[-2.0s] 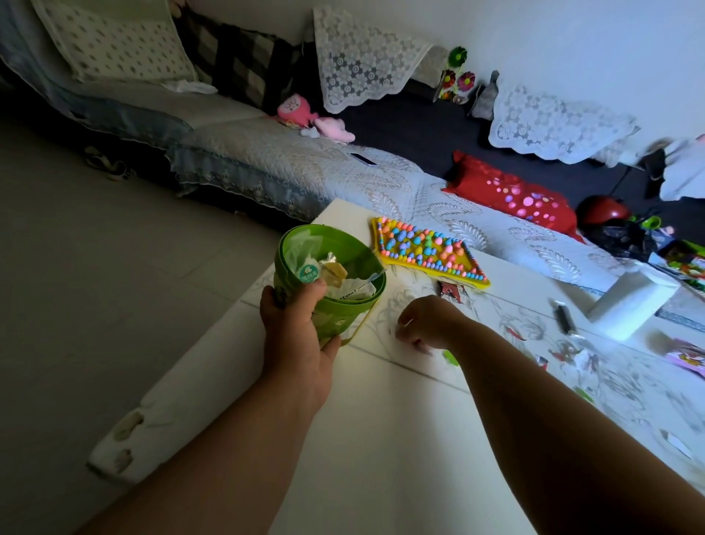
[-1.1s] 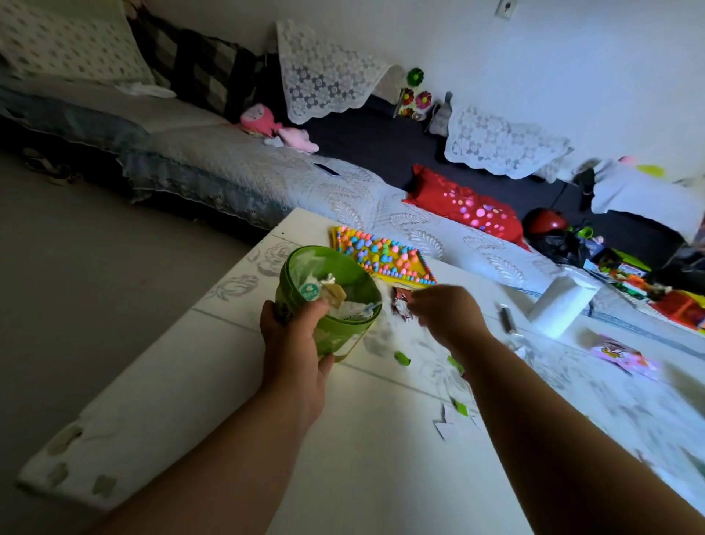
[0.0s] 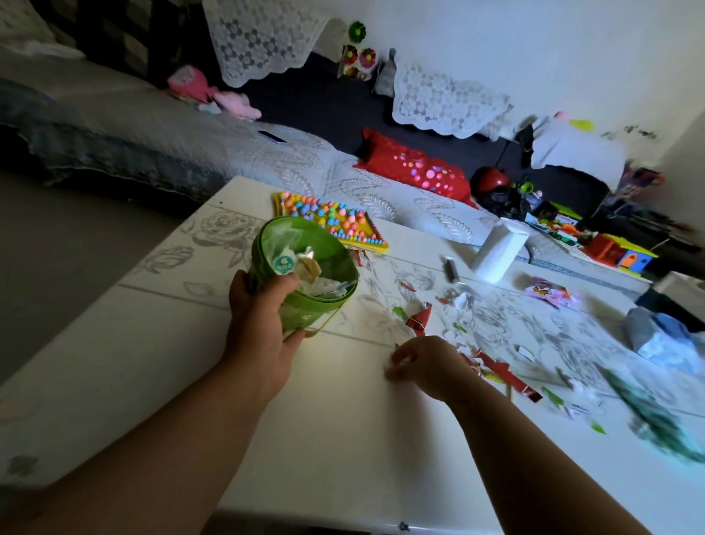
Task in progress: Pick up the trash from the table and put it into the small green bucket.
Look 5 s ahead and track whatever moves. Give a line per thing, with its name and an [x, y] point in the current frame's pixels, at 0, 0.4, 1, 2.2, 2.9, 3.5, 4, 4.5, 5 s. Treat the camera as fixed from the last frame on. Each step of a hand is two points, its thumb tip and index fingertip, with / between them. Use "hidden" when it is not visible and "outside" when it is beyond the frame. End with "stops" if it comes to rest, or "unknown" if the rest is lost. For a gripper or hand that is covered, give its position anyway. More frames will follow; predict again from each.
small green bucket: [305, 271] [301, 274] [305, 275] [327, 276] [313, 272] [315, 275] [332, 276] [333, 267] [340, 267]
white paper scrap: [391, 368] hidden hidden [357, 351] [366, 346] [394, 279] [333, 282] [330, 273] [339, 274]
green paper scrap: [400, 313] [400, 313] [400, 313] [400, 313] [400, 313] [400, 313] [400, 313] [401, 298] [410, 293]
left hand: [294, 278]/[269, 263] [295, 279]/[272, 264] [300, 278]/[267, 260] [320, 279]/[291, 263] [304, 276]/[276, 260] [308, 278]/[280, 260] [324, 278]/[293, 263] [321, 267]/[297, 259] [333, 267]/[308, 258]
right hand: [382, 377]/[389, 362] [383, 372]/[392, 342] [391, 358]/[398, 360] [394, 318]/[395, 315] [362, 339]/[365, 335] [390, 262]/[387, 263] [405, 235]/[402, 249] [399, 307]/[400, 300] [416, 314]/[418, 312]

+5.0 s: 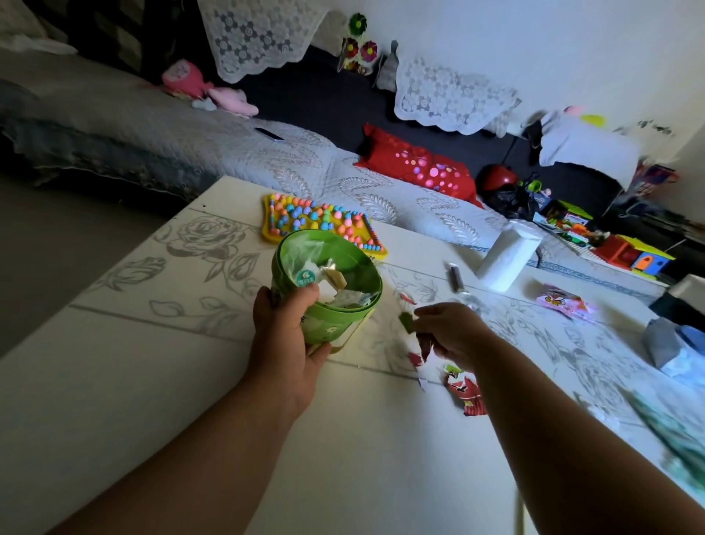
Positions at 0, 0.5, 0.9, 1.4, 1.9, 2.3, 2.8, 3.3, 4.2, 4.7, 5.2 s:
small green bucket: [327, 285] [337, 292] [331, 289] [364, 300] [376, 305] [378, 307] [369, 304] [371, 305] [356, 303] [361, 304] [366, 304]
red triangular paper scrap: [425, 343] [377, 316] [322, 287] [362, 302] [376, 306] hidden hidden hidden hidden hidden hidden
green paper scrap: [407, 321] [327, 281] hidden hidden hidden hidden hidden hidden hidden hidden hidden
red printed snack wrapper: [467, 394] [467, 394] [467, 394] [467, 398] [493, 355] [396, 301] [363, 303] [365, 306] [339, 294] hidden hidden
long red and yellow wrapper: [511, 413] [511, 413] [511, 413] [511, 413] [511, 413] [511, 413] [511, 413] [508, 399] [359, 318] [344, 302] [364, 307]
left hand: [316, 286]/[291, 273] [330, 296]/[297, 274] [318, 291]/[289, 275] [355, 307]/[328, 284] [370, 310]/[338, 287] [371, 313]/[340, 286] [358, 309]/[333, 285] [360, 312]/[333, 286] [352, 306]/[306, 282] [350, 310]/[313, 285] [348, 310]/[328, 286]
right hand: [415, 333]/[417, 330] [345, 260]/[342, 249] [413, 250]/[409, 245] [455, 399]/[464, 393] [478, 351]/[483, 347] [383, 285]/[393, 274] [489, 385]/[491, 354] [484, 383]/[495, 398] [359, 287]/[364, 292] [383, 286]/[375, 291] [487, 395]/[500, 406]

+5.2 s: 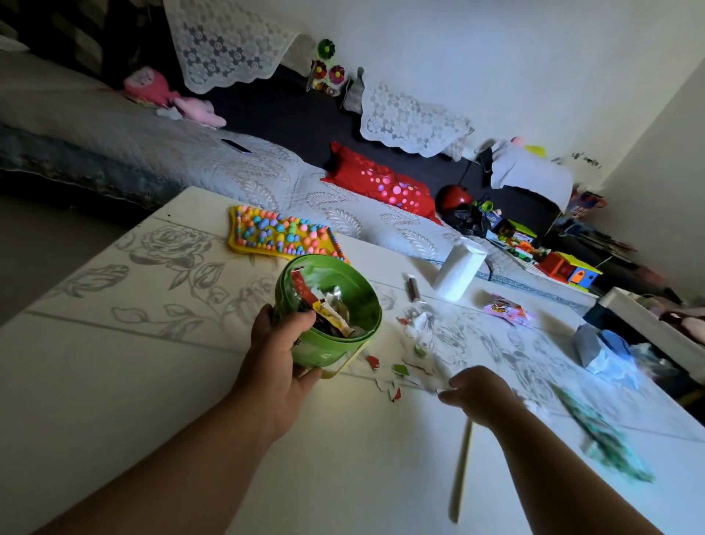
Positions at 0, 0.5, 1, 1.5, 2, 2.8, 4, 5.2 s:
small green bucket: [327, 309] [328, 310] [326, 308] [324, 310] [325, 316] [319, 312] [320, 314] [306, 317]
wooden chopstick: [463, 463] [446, 450] [436, 455] stops
small red and white paper scrap: [444, 392] [442, 391] [411, 374] [410, 381] [337, 296] [319, 305] [319, 308] hidden
small red and white paper scrap: [395, 394] [395, 394] [395, 394] [395, 394] [395, 394] [390, 376] [353, 285] hidden
green and white paper scrap: [400, 370] [400, 370] [400, 370] [400, 370] [400, 370] hidden [362, 297] hidden
left hand: [310, 313]/[293, 292] [311, 314]/[299, 294] [308, 313]/[297, 292] [308, 316]/[296, 293] [308, 321]/[291, 298] [304, 317]/[291, 295] [302, 317]/[287, 296] [269, 297]/[301, 300]
right hand: [436, 392]/[448, 402] [441, 396]/[448, 402] [390, 368]/[413, 369] [397, 370]/[407, 376] [326, 284]/[339, 281] [383, 385]/[388, 363] [351, 276]/[364, 277] [369, 368]/[376, 355]

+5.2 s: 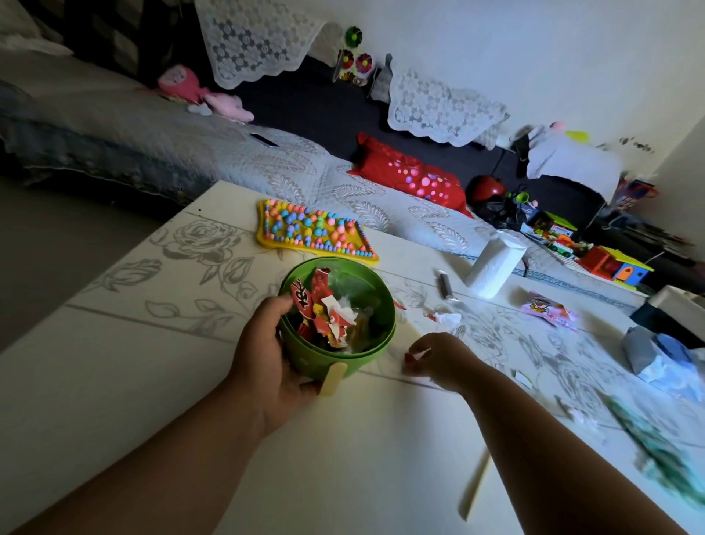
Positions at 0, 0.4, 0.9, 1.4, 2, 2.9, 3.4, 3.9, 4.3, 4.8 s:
small green bucket: [336, 317] [341, 319] [345, 321] [342, 316] [347, 318] [347, 321] [339, 317] [328, 311] [344, 304] [345, 298]
red printed snack wrapper: [303, 300] [310, 302] [314, 306] [311, 301] [317, 303] [318, 305] [321, 304] [323, 303] [325, 303] [319, 288]
clear plastic strip: hidden hidden hidden hidden [444, 352] [427, 260] [322, 274] [293, 253] [320, 244] [317, 237]
crumpled white tissue scrap: [447, 320] [447, 320] [447, 320] [447, 320] [447, 320] [447, 320] [447, 320] [447, 320] [447, 320] [443, 305]
left hand: [299, 295]/[332, 298] [306, 295]/[333, 296] [311, 296]/[335, 295] [311, 293]/[332, 294] [316, 294]/[337, 298] [318, 300]/[335, 303] [305, 295]/[318, 293] [295, 291]/[300, 288] [316, 297]/[304, 278] [319, 290]/[319, 277]
right hand: [400, 369]/[408, 355] [408, 348]/[410, 343] [363, 266]/[358, 278] [433, 375]/[451, 381] [434, 358]/[447, 348] [436, 293]/[444, 298] [341, 315]/[346, 300] [414, 274]/[410, 274] [437, 325]/[455, 318] [432, 313]/[436, 328]

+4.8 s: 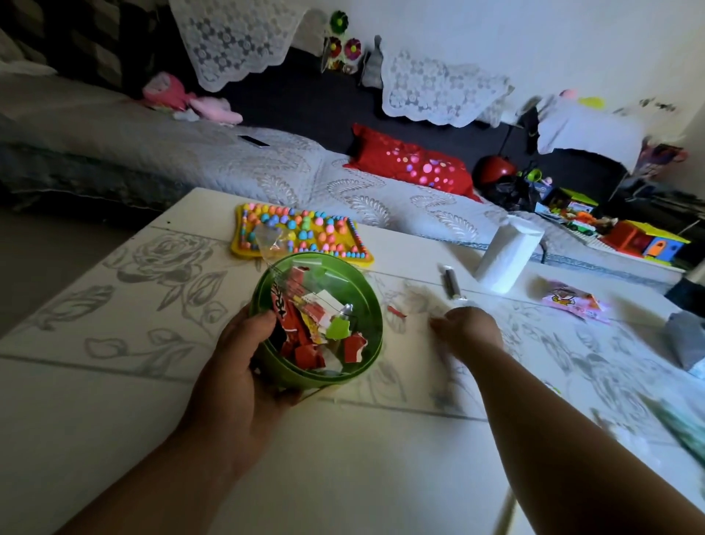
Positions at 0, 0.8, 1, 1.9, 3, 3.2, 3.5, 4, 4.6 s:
small green bucket: [317, 320] [307, 331] [310, 333] [265, 300] [262, 298] [261, 294] [261, 294] [254, 299] [205, 279]
crumpled white tissue scrap: [443, 317] [278, 327] [269, 318] [235, 287] [236, 284] [237, 280] [238, 280] [221, 284] [168, 259]
thin red wrapper sliver: [397, 311] [397, 311] [397, 311] [397, 311] [414, 322] [409, 319] [410, 327] [271, 258] hidden
left hand: [278, 316]/[286, 295] [273, 319]/[284, 303] [271, 320]/[277, 301] [222, 291]/[240, 282] [218, 286]/[235, 278] [218, 284]/[236, 276] [218, 285]/[233, 274] [211, 287]/[223, 274] [159, 270]/[179, 264]
right hand: [436, 319]/[442, 336] [287, 323]/[283, 311] [278, 331]/[289, 337] [396, 322]/[418, 320] [410, 319]/[423, 303] [411, 310]/[409, 313] [401, 323]/[412, 321] [261, 241]/[263, 245] [312, 306]/[313, 279]

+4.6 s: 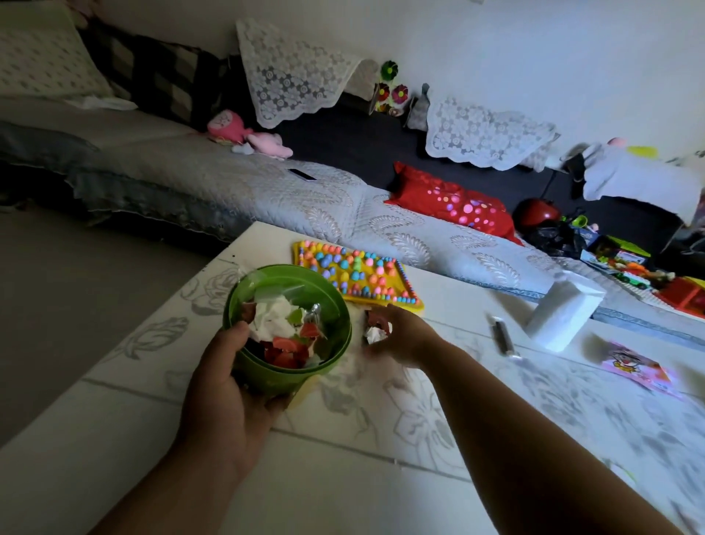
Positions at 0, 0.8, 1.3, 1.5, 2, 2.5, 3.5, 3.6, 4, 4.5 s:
small green bucket: [286, 329] [308, 347] [348, 375] [378, 388] [523, 425] [587, 464] [600, 480] [591, 477] [557, 466] [561, 468]
crumpled white tissue scrap: [272, 318] [293, 334] hidden hidden hidden hidden hidden hidden hidden hidden
dark red snack packet: [378, 325] [417, 294] [326, 354] [357, 367] [506, 395] [580, 434] [584, 446] [576, 449] [541, 434] [544, 445]
clear plastic wrapper: hidden hidden hidden hidden outside outside outside outside [614, 509] [662, 513]
left hand: [248, 318]/[265, 312] [270, 334]/[278, 324] [314, 358]/[319, 340] [345, 371]/[345, 344] [478, 400]/[489, 395] [545, 432]/[556, 436] [559, 447]/[567, 439] [553, 444]/[561, 436] [538, 440]/[521, 422] [533, 443]/[517, 425]
right hand: [368, 354]/[368, 324] [427, 307]/[433, 309] [324, 384]/[332, 383] [362, 399]/[347, 377] [689, 462]/[663, 448] outside [673, 403]/[703, 425] [636, 413]/[654, 429] [567, 466]/[565, 467] [590, 469]/[569, 412]

